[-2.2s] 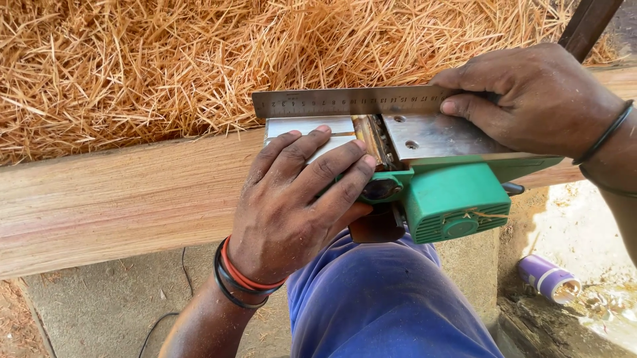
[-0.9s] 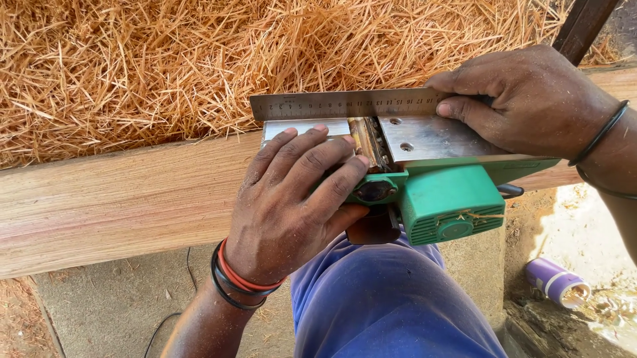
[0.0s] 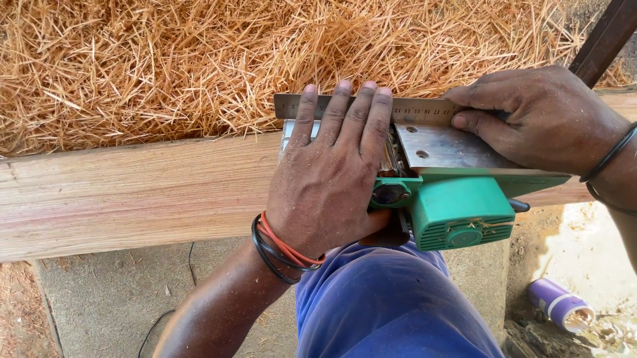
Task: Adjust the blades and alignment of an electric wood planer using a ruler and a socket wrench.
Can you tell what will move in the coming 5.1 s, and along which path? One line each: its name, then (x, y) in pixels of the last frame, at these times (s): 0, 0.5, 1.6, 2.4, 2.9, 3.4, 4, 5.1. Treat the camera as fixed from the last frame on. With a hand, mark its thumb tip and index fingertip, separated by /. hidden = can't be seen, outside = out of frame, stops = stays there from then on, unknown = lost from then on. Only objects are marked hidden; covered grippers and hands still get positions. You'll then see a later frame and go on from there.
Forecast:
left hand: (394, 208)/(378, 89) (392, 206)/(373, 86) (394, 192)/(373, 89) (382, 175)/(371, 90) (394, 195)/(377, 89) (382, 178)/(377, 89) (388, 189)/(376, 88) (397, 200)/(381, 96)

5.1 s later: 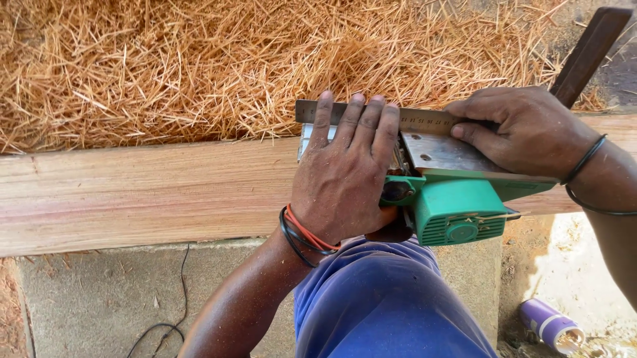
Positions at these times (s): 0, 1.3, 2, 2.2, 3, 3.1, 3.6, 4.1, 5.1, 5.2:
steel try square ruler with dark handle: (436, 121) (447, 152) stops
left hand: (398, 198)/(386, 104) (396, 199)/(390, 124) (395, 201)/(387, 123) (393, 202)/(387, 123) (392, 202)/(387, 122) (392, 200)/(386, 122) (392, 201)/(387, 123) (393, 202)/(385, 124) (390, 210)/(386, 122) (389, 210)/(386, 122)
right hand: (458, 133)/(452, 114) (477, 167)/(467, 139) stops

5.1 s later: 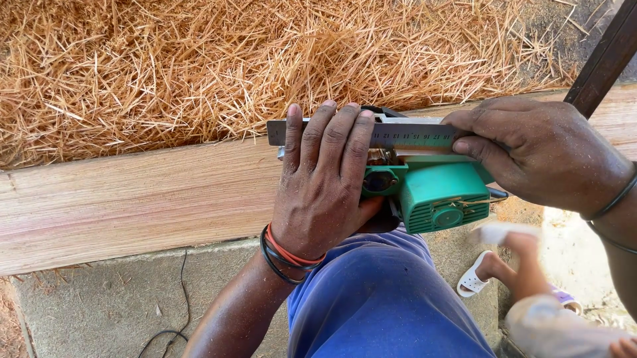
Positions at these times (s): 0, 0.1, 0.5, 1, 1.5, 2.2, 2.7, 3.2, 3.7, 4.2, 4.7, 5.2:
left hand: (378, 201)/(366, 112) (378, 201)/(365, 112) (378, 196)/(366, 112) (377, 196)/(365, 113) (380, 194)/(368, 114) (378, 185)/(370, 162) (379, 188)/(374, 160) (377, 189)/(371, 166) stops

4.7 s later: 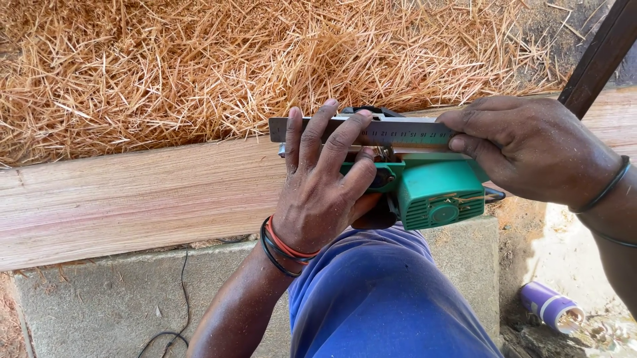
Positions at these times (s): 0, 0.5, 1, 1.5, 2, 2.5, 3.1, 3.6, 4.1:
green electric planer: (409, 173) (413, 174) (424, 157) (430, 153) (427, 155) (410, 147) (401, 139) stops
steel try square ruler with dark handle: (424, 133) (425, 137) (456, 35) (446, 66) stops
metal T-handle socket wrench: hidden hidden (544, 136) (544, 136) (558, 133) (414, 101) (400, 95) (402, 106) (398, 102)
left hand: (376, 187)/(369, 162) (378, 187)/(369, 162) (393, 204)/(377, 140) (392, 192)/(402, 152) (393, 197)/(393, 160) (380, 172)/(385, 163) (383, 167)/(382, 160) (383, 168)/(382, 158) (381, 173)/(381, 161)
right hand: (460, 149)/(445, 121) (461, 149)/(445, 123) (486, 55)/(481, 34) (529, 101)/(543, 98) (568, 137)/(575, 133) (452, 111)/(411, 105) (439, 110)/(402, 106) (438, 111)/(404, 112) (435, 117)/(397, 109)

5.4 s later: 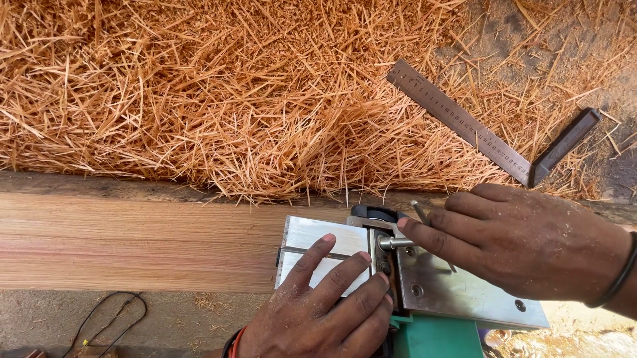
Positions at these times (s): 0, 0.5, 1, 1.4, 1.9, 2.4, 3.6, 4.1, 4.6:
metal T-handle socket wrench: (414, 241) (413, 240) (408, 236) (412, 236) (416, 233) (413, 240) (420, 290) stops
right hand: (457, 255)/(407, 220) (453, 252)/(415, 221) (422, 253)/(420, 226) (413, 234)/(424, 230) (448, 248)/(434, 229) (453, 267)/(419, 240) (468, 326)/(425, 289) (464, 314)/(424, 283) (442, 307)/(432, 283)

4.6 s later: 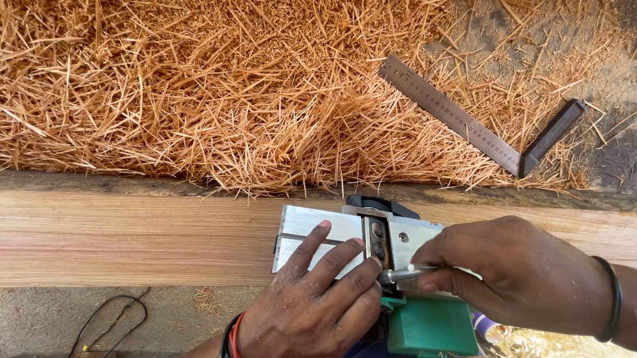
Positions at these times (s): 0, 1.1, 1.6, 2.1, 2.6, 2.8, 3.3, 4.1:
green electric planer: (399, 277) (400, 278) (399, 278) (396, 279) (399, 280) (401, 284) (420, 299) (422, 313)
steel try square ruler with dark handle: (462, 123) (462, 123) (462, 123) (462, 123) (462, 123) (462, 123) (462, 123) (575, 134)
metal T-handle socket wrench: (413, 273) (415, 271) (413, 272) (412, 274) (412, 274) (473, 235) (544, 252) (544, 252)
left hand: (364, 311)/(369, 292) (365, 309)/(367, 289) (364, 311)/(367, 289) (362, 313)/(365, 290) (363, 313)/(365, 290) (359, 316)/(363, 292) (369, 324)/(392, 304) (364, 324)/(384, 303)
right hand: (436, 293)/(426, 271) (464, 309)/(427, 274) (453, 299)/(433, 276) (447, 300)/(416, 273) (441, 293)/(428, 274) (508, 250)/(496, 238) (528, 194)/(536, 180) (548, 163)/(554, 143)

